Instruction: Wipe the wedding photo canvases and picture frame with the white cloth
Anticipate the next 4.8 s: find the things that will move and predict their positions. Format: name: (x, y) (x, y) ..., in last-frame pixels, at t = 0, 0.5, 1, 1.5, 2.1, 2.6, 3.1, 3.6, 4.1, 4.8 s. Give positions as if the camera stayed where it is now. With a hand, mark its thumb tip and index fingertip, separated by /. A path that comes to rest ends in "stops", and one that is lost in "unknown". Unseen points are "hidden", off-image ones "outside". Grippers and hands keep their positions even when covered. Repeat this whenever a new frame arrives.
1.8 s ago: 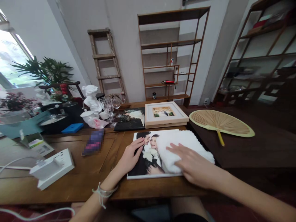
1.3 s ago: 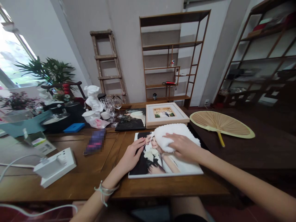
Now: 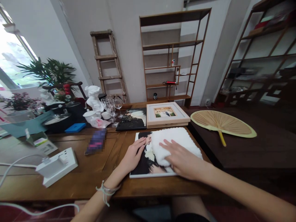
white wedding photo canvas: (162, 153) (162, 153) (162, 153) (162, 153) (162, 153) (162, 153) (164, 151) (165, 152) (163, 153) (186, 124)
white cloth: (175, 144) (170, 141) (170, 161) (172, 138) (173, 165) (150, 131) (185, 136) (157, 153) (191, 154) (225, 141)
left hand: (145, 146)/(149, 141) (145, 146)/(150, 142) (145, 146)/(150, 141) (145, 146)/(150, 141) (147, 148)/(147, 139) (150, 149)/(152, 142) (139, 139)/(137, 133) (136, 140)/(140, 137) (141, 140)/(141, 135) (135, 127)/(130, 121)
right hand: (173, 164)/(165, 162) (165, 157)/(158, 153) (162, 184)/(159, 182) (166, 150)/(158, 148) (177, 185)/(167, 185) (145, 134)/(146, 137) (184, 138)/(179, 141) (159, 175)/(151, 176) (187, 179)/(187, 178) (189, 142)/(194, 138)

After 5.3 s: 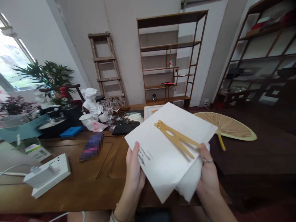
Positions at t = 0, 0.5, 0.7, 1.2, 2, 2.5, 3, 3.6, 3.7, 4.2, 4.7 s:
white wedding photo canvas: (170, 146) (159, 153) (158, 153) (156, 153) (160, 157) stops
white cloth: (192, 179) (192, 141) (192, 129) (181, 143) (182, 143) (182, 143) (178, 140) (183, 153) (189, 165) (177, 142) (185, 159)
left hand: (138, 142)/(139, 138) (134, 142)/(139, 143) (135, 140)/(139, 143) (136, 141)/(138, 142) (141, 152)/(134, 153) (138, 150)/(140, 143) stops

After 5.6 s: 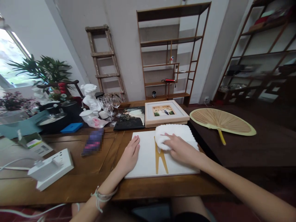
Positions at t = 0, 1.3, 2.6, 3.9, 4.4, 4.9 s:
white cloth: (175, 136) (177, 165) (161, 138) (147, 133) (186, 133) (159, 134)
right hand: (174, 150)/(161, 147) (169, 191)/(164, 189) (155, 153)/(151, 153) (141, 132)/(140, 133) (181, 131)/(176, 131) (153, 133)/(152, 134)

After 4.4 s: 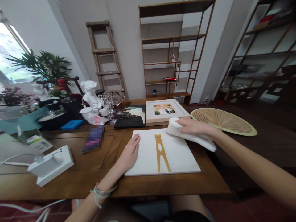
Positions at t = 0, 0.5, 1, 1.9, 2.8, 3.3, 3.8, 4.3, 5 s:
white cloth: (187, 132) (160, 132) (186, 129) (161, 162) (168, 168) (158, 135) (166, 161) (169, 131) (186, 138)
right hand: (182, 130)/(177, 130) (154, 131)/(153, 133) (183, 128)/(179, 130) (153, 191)/(148, 184) (160, 198)/(156, 189) (150, 148)/(146, 146) (159, 190)/(155, 184) (169, 143)/(160, 144) (191, 153)/(180, 156)

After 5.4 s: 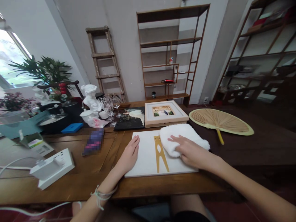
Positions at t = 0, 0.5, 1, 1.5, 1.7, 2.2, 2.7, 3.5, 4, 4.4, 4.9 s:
white cloth: (181, 138) (192, 159) (176, 131) (186, 160) (185, 148) (155, 130) (181, 131) (158, 137) (165, 138) (159, 152) (162, 138)
right hand: (186, 155)/(176, 156) (201, 177)/(188, 183) (178, 142)/(172, 146) (201, 177)/(190, 182) (179, 146)/(175, 149) (151, 129)/(149, 129) (173, 129)/(170, 130) (147, 134)/(147, 133) (153, 152)/(147, 148) (158, 175)/(151, 173) (157, 150)/(152, 147)

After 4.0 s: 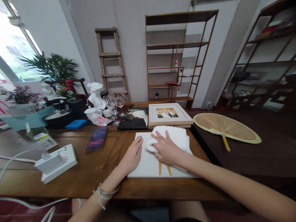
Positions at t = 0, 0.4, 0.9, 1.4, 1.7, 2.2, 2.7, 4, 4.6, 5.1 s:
white cloth: (170, 140) (165, 154) (167, 139) (173, 139) (179, 136) (182, 145) (182, 138) (191, 153) (183, 136) (210, 180)
right hand: (158, 153)/(152, 148) (163, 177)/(155, 175) (162, 152)/(156, 148) (173, 145)/(176, 148) (176, 134)/(181, 123) (187, 152)/(184, 156) (186, 154)/(176, 151) (199, 170)/(189, 170) (181, 141)/(178, 141) (216, 204)/(198, 199)

